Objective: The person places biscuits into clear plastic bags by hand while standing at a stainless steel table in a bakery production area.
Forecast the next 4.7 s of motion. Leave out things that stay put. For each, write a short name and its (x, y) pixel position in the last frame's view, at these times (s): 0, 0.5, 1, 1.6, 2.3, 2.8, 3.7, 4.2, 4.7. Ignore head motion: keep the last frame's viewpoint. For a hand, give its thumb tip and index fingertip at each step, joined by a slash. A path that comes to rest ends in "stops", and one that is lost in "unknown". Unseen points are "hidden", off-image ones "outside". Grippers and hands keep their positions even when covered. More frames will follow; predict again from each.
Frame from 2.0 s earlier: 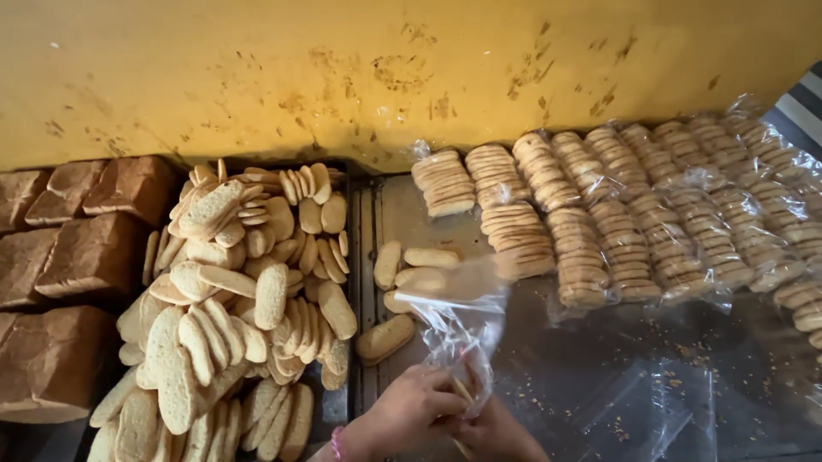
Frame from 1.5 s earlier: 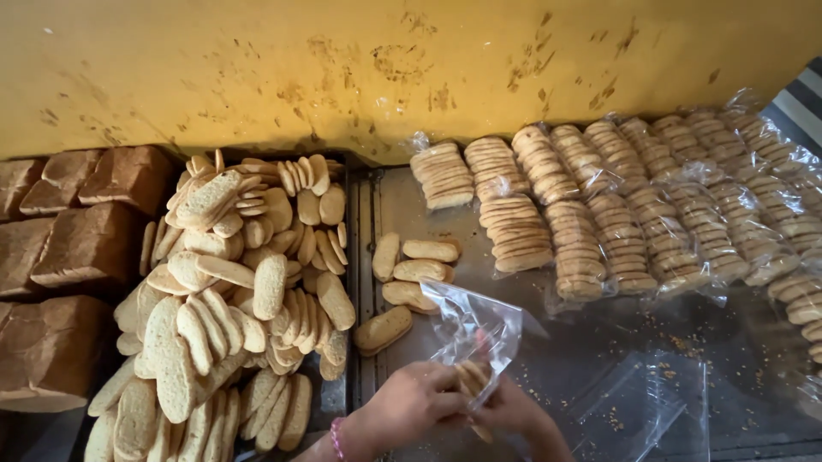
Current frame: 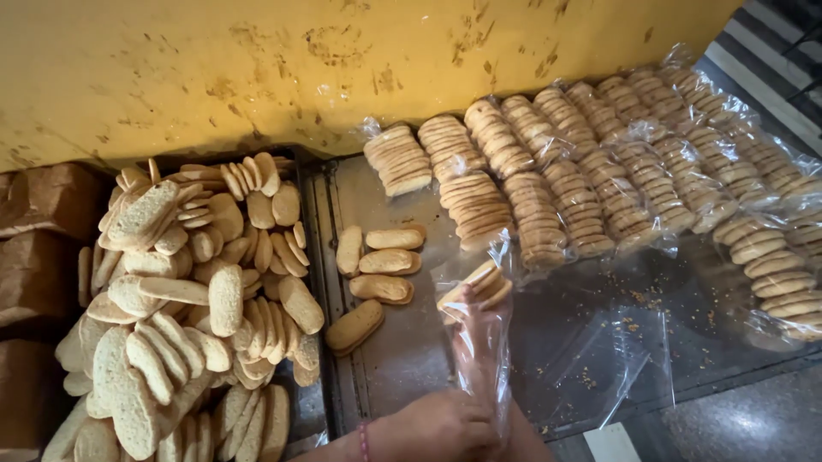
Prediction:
clear plastic bag: (478, 327) (511, 331) (514, 358) (496, 369) (530, 354) (513, 381) (427, 431) (370, 458) (355, 394)
stack of oval biscuits: (474, 291) (508, 310) (512, 322) (505, 328) (492, 321) (452, 385) (368, 456) outside outside
stack of oval biscuits: (381, 289) (381, 289) (381, 289) (381, 289) (381, 289) (381, 289) (342, 301) (318, 334) (305, 341)
right hand: (464, 302)/(492, 282) (500, 322)/(512, 312) (512, 333)/(520, 316) (494, 326)/(509, 319) (474, 344)/(501, 308) (477, 411)/(451, 348) (398, 314)/(382, 283) (379, 334)/(362, 296) (377, 330)/(365, 313)

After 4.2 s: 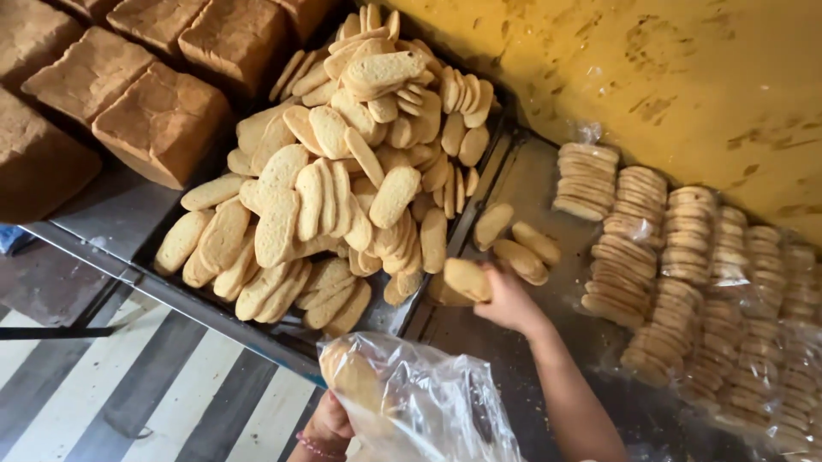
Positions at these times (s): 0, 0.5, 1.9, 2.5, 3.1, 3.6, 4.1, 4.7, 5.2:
clear plastic bag: (414, 400) (450, 349) (537, 400) (577, 448) (589, 419) (571, 422) (593, 413) (565, 417) (538, 417)
stack of oval biscuits: (352, 377) (374, 375) (504, 394) hidden hidden hidden (517, 418) (513, 418) (501, 417)
stack of oval biscuits: (467, 280) (473, 285) (652, 443) outside (687, 457) (625, 416) (579, 416) (537, 416) (528, 411)
left hand: (330, 395)/(372, 365) (368, 382)/(390, 352) (494, 409)/(488, 383) (595, 442)/(597, 413) (586, 458)/(576, 436) (580, 460)/(555, 449) (624, 461)/(591, 448) outside/(504, 389) (494, 441)/(488, 392)
right hand: (478, 303)/(486, 259) (494, 306)/(485, 279) outside/(612, 385) outside/(603, 421) (698, 444)/(627, 388) outside/(579, 447) (555, 399)/(548, 403) (546, 442)/(516, 390) (597, 438)/(578, 402)

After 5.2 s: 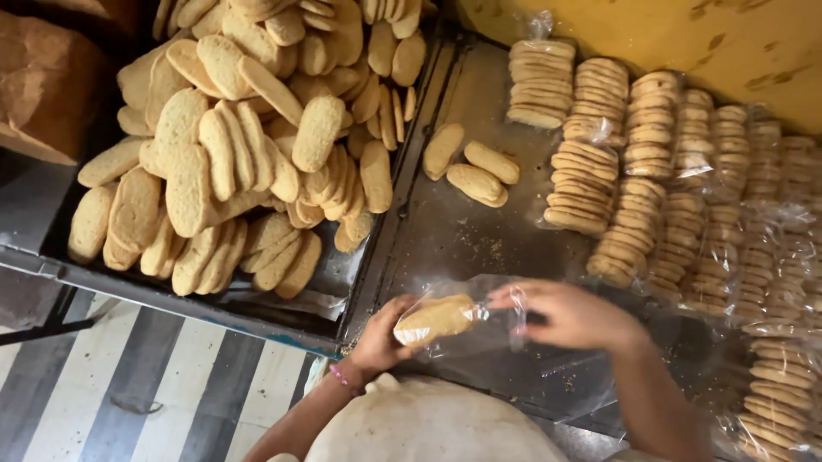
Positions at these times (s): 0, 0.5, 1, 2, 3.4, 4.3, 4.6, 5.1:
clear plastic bag: (462, 318) (472, 329) (490, 336) (505, 357) (473, 341) (472, 325) (449, 313) (463, 314)
stack of oval biscuits: (430, 323) (448, 321) (473, 324) (479, 339) (467, 331) (461, 312) stops
stack of oval biscuits: (443, 314) (457, 316) (483, 323) (488, 338) hidden hidden hidden hidden
stack of oval biscuits: (477, 185) (477, 185) (477, 185) (479, 192) (570, 357) (505, 348) (483, 374) (494, 385)
left hand: (425, 345)/(417, 302) (423, 356)/(445, 325) (444, 373)/(445, 336) (442, 414)/(456, 404) (472, 416)/(489, 414) (458, 385)/(473, 394) (456, 385)/(464, 387) (463, 373)/(446, 360)
right hand: (516, 329)/(497, 300) (494, 311)/(491, 287) (533, 330)/(532, 287) (474, 212)/(479, 180) (535, 406)/(517, 307) (474, 376)/(498, 313) (458, 375)/(452, 340) (486, 370)/(470, 343)

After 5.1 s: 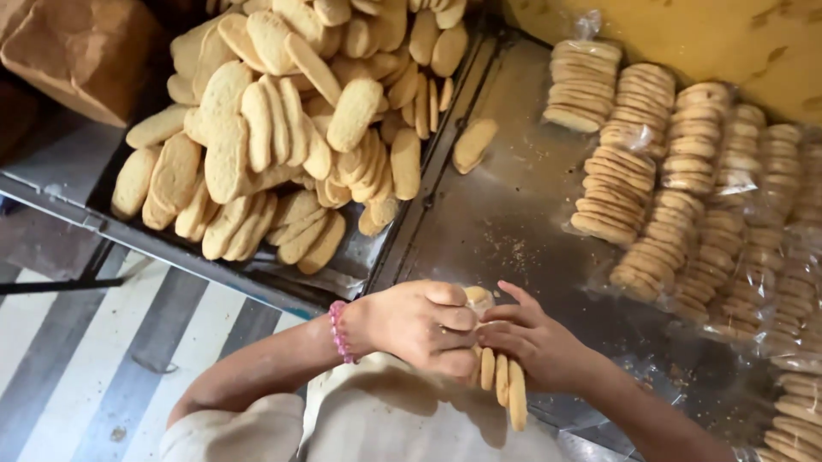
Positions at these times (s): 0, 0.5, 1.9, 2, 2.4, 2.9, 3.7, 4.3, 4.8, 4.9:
clear plastic bag: (478, 308) (468, 328) (470, 365) (469, 357) (474, 341) (475, 326) (517, 366) (474, 300) (479, 338) (486, 353)
stack of oval biscuits: (475, 300) (446, 345) (461, 369) (460, 360) (485, 332) (475, 313) (477, 299) (478, 290) (479, 320) (478, 321)
stack of oval biscuits: (501, 381) (523, 338) (519, 374) (510, 370) (500, 362) (511, 361) (562, 384) (486, 341) (522, 370) (523, 372)
left hand: (473, 366)/(457, 351) (474, 365)/(460, 320) (480, 335)/(484, 355) (477, 327)/(475, 357) (480, 346)/(472, 336) (469, 367)/(474, 354) (522, 345)/(530, 346) (465, 319)/(463, 323) (483, 355)/(484, 355) (488, 362)/(488, 361)
right hand: (492, 366)/(480, 338) (504, 361)/(501, 313) (522, 405)/(518, 342) (514, 399)/(512, 336) (496, 389)/(497, 329) (505, 393)/(507, 330) (549, 419)/(556, 345) (494, 361)/(489, 306) (517, 407)/(502, 336) (525, 423)/(510, 334)

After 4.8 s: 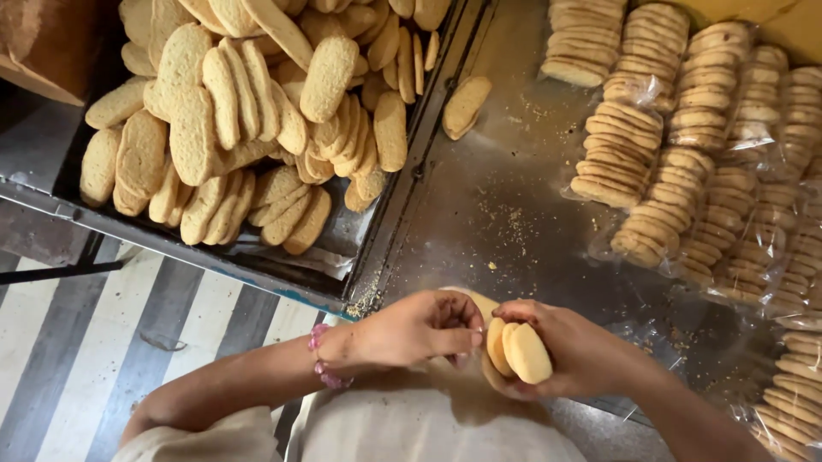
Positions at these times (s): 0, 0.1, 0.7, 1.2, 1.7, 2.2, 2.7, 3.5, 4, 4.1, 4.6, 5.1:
clear plastic bag: (473, 321) (479, 338) (468, 334) (511, 357) (469, 286) (466, 281) (468, 268) (461, 274) (455, 286) (446, 287) (450, 269) (480, 266)
stack of oval biscuits: (473, 303) (471, 304) (458, 311) (451, 302) (443, 292) (443, 282) (465, 268) (453, 278) (438, 288) (430, 289) hidden hidden
stack of oval biscuits: (518, 352) (519, 353) (511, 371) (638, 221) (521, 215) (618, 253) (506, 228) (514, 235) (517, 245) (505, 258) (493, 232) (496, 250)
left hand: (476, 339)/(478, 338) (480, 347)/(481, 345) (479, 348)/(479, 348) (471, 345)/(475, 336) (444, 256)/(448, 251) (457, 234)/(459, 227) (442, 202)/(440, 195) (452, 225)/(449, 216) (447, 233)/(443, 221) (448, 236)/(439, 217) (460, 267)/(452, 242) (463, 276)/(454, 253)
right hand: (512, 389)/(498, 316) (520, 405)/(506, 315) (497, 409)/(487, 336) (596, 249)/(627, 188) (513, 227)/(541, 200) (604, 283)/(697, 151) (506, 275)/(528, 156) (483, 275)/(504, 201) (475, 280)/(495, 216) (471, 295)/(484, 229) (475, 266)/(491, 205) (493, 279)/(480, 228)

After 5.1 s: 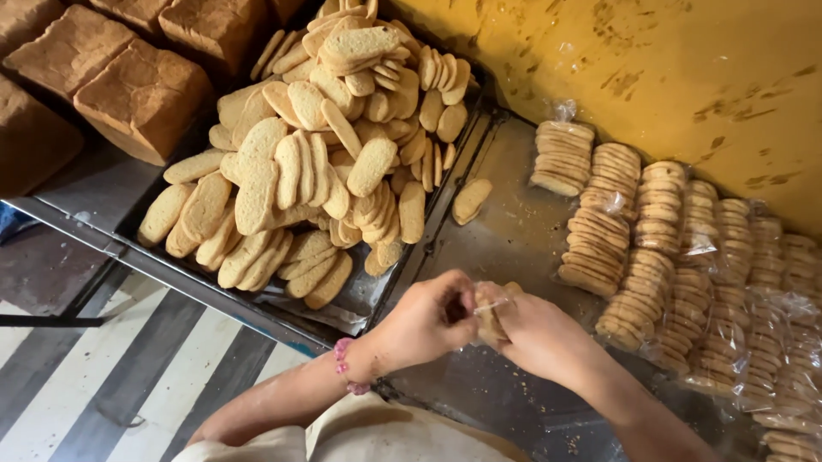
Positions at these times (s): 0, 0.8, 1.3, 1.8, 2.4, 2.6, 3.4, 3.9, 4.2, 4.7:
clear plastic bag: (488, 314) (448, 310) (465, 304) (499, 308) (457, 312) (452, 283) (492, 324) (535, 362) (556, 387) (486, 374)
stack of oval biscuits: hidden (423, 302) (427, 293) (480, 306) (450, 312) (446, 290) (483, 313) (513, 354) hidden hidden
stack of oval biscuits: hidden hidden hidden (486, 308) (453, 314) (462, 318) (498, 336) (523, 349) hidden hidden
stack of oval biscuits: (495, 312) hidden hidden (490, 314) (455, 318) hidden hidden hidden hidden hidden
pair of oval biscuits: hidden (531, 311) (531, 311) (531, 311) (564, 288) (547, 329) (514, 332) (501, 333) hidden hidden
left hand: (474, 324)/(467, 304) (493, 345)/(489, 327) (480, 357)/(473, 340) (464, 353)/(454, 336) (421, 368)/(415, 355) (405, 354)/(394, 347) (466, 376)/(463, 363) (538, 438)/(541, 427) (530, 430)/(534, 420) (460, 368)/(468, 358)
right hand: (492, 338)/(481, 294) (451, 341)/(436, 323) (453, 349)/(438, 307) (537, 309)/(553, 276) (559, 313)/(606, 252) (515, 369)/(605, 288) (478, 365)/(476, 334) (492, 390)/(487, 351) (538, 417)/(519, 381) (467, 406)/(473, 337)

